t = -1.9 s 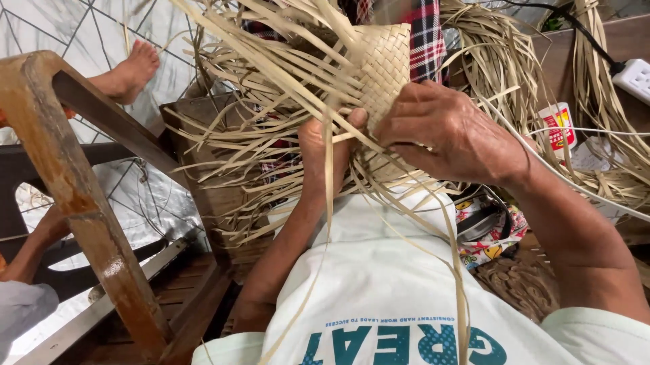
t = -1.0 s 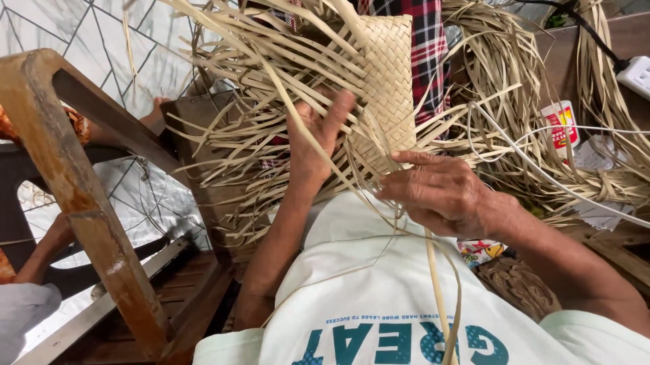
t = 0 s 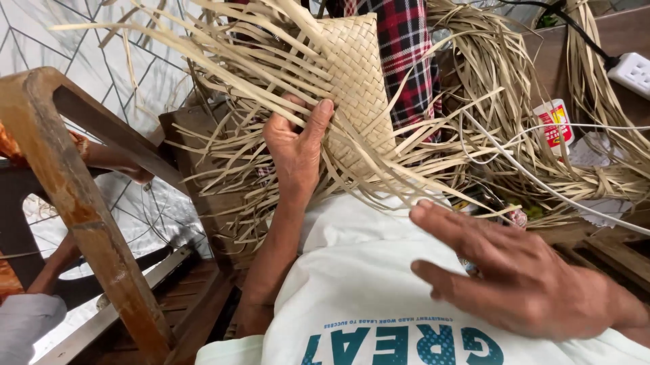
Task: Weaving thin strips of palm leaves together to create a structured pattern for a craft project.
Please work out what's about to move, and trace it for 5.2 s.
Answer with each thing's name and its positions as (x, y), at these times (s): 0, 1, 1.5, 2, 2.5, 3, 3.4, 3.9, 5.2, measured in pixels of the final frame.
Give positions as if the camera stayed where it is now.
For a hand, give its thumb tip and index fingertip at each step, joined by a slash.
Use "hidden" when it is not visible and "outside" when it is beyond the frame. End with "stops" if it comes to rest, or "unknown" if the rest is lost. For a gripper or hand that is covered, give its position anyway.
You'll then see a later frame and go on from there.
partly woven palm leaf basket: (350, 89) (297, 101) (289, 99) (304, 73) (320, 77) (327, 63) (323, 63) (328, 63) (323, 78)
left hand: (329, 108)/(322, 108) (282, 131)/(265, 104) (273, 115)/(251, 109) (270, 114)/(253, 107) (319, 133)/(312, 121) (325, 124)/(313, 96) (324, 130)/(315, 110) (330, 129)/(321, 113) (312, 135)/(305, 132)
right hand: (442, 291)/(423, 269) (361, 107)/(344, 86) (332, 85)/(321, 82) (361, 29)/(359, 7) (343, 200)/(390, 100) (344, 155)/(386, 91) (347, 162)/(368, 94) (393, 220)/(402, 120) (348, 178)/(348, 110)

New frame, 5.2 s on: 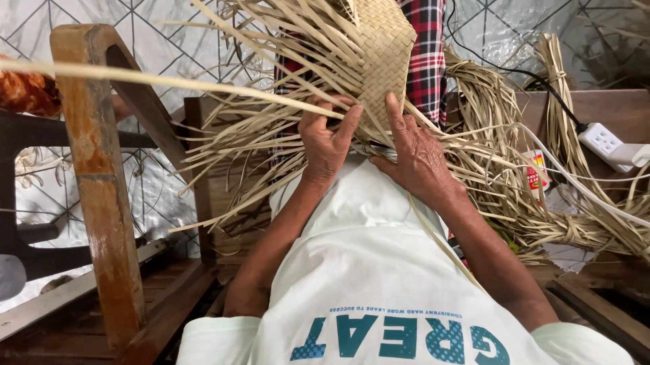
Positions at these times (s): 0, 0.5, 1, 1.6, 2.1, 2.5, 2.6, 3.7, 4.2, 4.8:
partly woven palm leaf basket: (378, 63) (377, 61) (367, 66) (352, 71) (315, 69) (303, 75) (298, 75) (301, 83) stops
left hand: (360, 106)/(354, 104) (356, 103)/(357, 112) (360, 105)/(352, 96) (342, 111)/(342, 114) (294, 117)/(300, 115) (285, 122)/(290, 115) (278, 116)/(285, 112) (261, 121)/(266, 112) stops
right hand: (373, 160)/(391, 95) (369, 161)/(375, 105) (408, 169)/(395, 133) (394, 154)/(410, 96) (372, 103)/(363, 69) (348, 50)/(331, 54) (344, 52)/(331, 50) (342, 78)/(348, 73) (347, 78)/(350, 73) (351, 79)/(352, 75)

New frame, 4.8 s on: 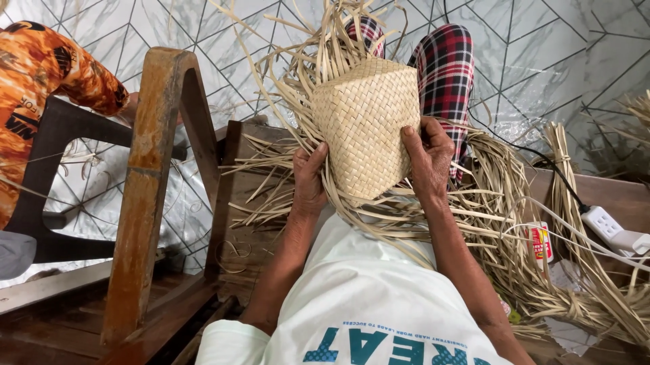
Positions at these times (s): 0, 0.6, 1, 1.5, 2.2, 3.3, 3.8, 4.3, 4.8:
partly woven palm leaf basket: (364, 126) (366, 128) (371, 124) (374, 125) (379, 124) (392, 125) (389, 120) (402, 123) (423, 123)
left hand: (323, 147)/(327, 140) (326, 147)/(330, 140) (334, 145)/(338, 143) (337, 147)/(344, 147) (354, 153)/(358, 146) (364, 137)/(364, 162) (359, 131)/(366, 144) (383, 144)/(388, 151) (410, 134)/(393, 160)
right hand: (405, 129)/(404, 125) (408, 131)/(405, 128) (413, 132)/(410, 127) (426, 124)/(413, 119) (409, 103)/(418, 66) (442, 120)/(432, 97) (460, 234)/(458, 219) (415, 173)/(461, 117) (406, 167)/(440, 125)

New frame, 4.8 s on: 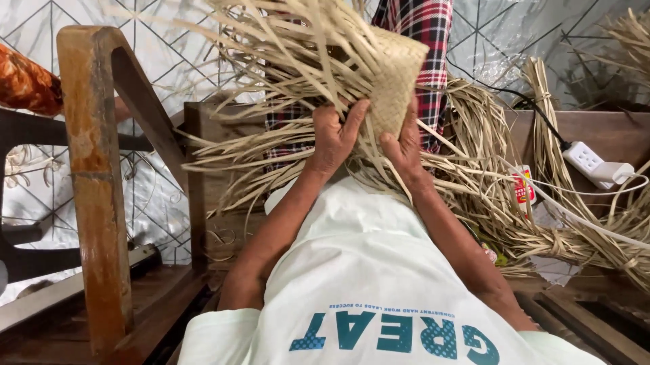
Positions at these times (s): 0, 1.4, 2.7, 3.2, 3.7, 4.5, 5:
partly woven palm leaf basket: (384, 81) (385, 98) (387, 87) (384, 87) (381, 87) (368, 77) (365, 79)
left hand: (369, 95)/(357, 127) (370, 117)/(364, 132) (341, 106)/(344, 130) (362, 119)/(351, 108) (361, 114)/(348, 107) (364, 109)/(339, 94) (349, 119)/(314, 86)
right hand: (374, 132)/(404, 80) (392, 78)/(410, 64) (366, 168)/(369, 130) (374, 154)/(369, 140) (379, 130)/(371, 121) (365, 108)/(355, 96) (372, 104)/(366, 101)

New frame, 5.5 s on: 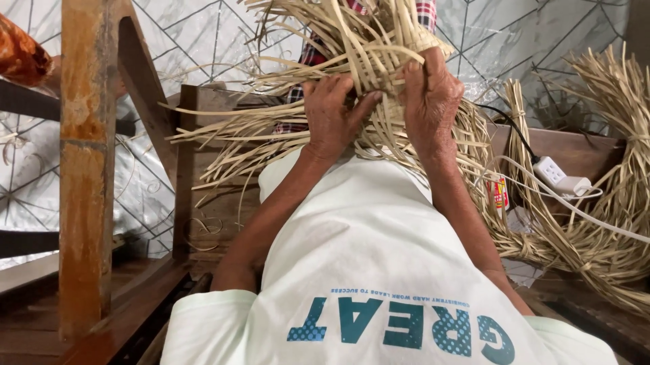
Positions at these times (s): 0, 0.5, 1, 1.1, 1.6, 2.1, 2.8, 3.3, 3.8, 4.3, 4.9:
partly woven palm leaf basket: (392, 67) (402, 68) (405, 70) (423, 65) (404, 69) (398, 70) (402, 69) (399, 70) (399, 73) (394, 78) (384, 77)
left hand: (382, 95)/(365, 85) (372, 93)/(365, 96) (346, 94)/(344, 90) (320, 110)/(323, 101) (257, 234)/(254, 234) (280, 233)/(286, 226) (291, 234)/(287, 227) (288, 236)/(286, 231) (275, 216)/(282, 186) (202, 108)/(203, 111) (344, 94)/(331, 91)
right hand: (413, 59)/(404, 60) (333, 143)/(336, 138) (348, 167)/(336, 140) (372, 156)/(362, 132) (369, 150)/(364, 128) (363, 152)/(358, 131) (362, 150)/(357, 130) (360, 153)/(355, 132) (366, 152)/(356, 136) (378, 160)/(366, 143) (381, 162)/(375, 149)

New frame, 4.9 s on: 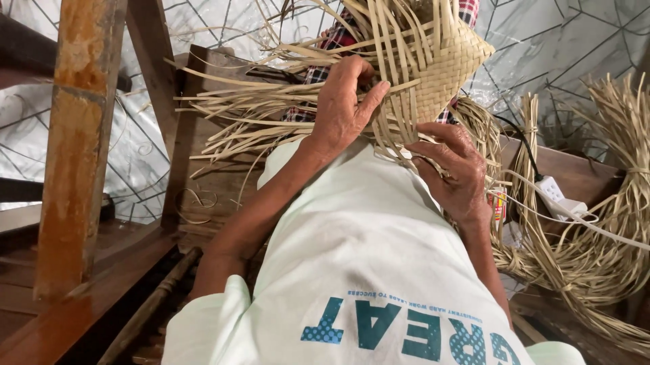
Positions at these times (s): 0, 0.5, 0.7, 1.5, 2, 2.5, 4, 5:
partly woven palm leaf basket: (435, 73) (430, 72) (430, 72) (422, 73) (416, 73) (415, 68) (406, 52) (409, 69)
left hand: (388, 84)/(373, 79) (379, 84)/(378, 101) (386, 95)/(375, 103) (371, 96)/(372, 103) (373, 102)/(368, 111) (369, 103)/(365, 115) (361, 106)/(362, 108) (363, 100)/(364, 112)
right hand: (412, 162)/(410, 148) (411, 151)/(406, 143) (410, 154)/(405, 144) (408, 153)/(402, 143) (404, 153)/(399, 143) (424, 114)/(414, 109) (373, 89)/(372, 75) (369, 146)/(362, 143)

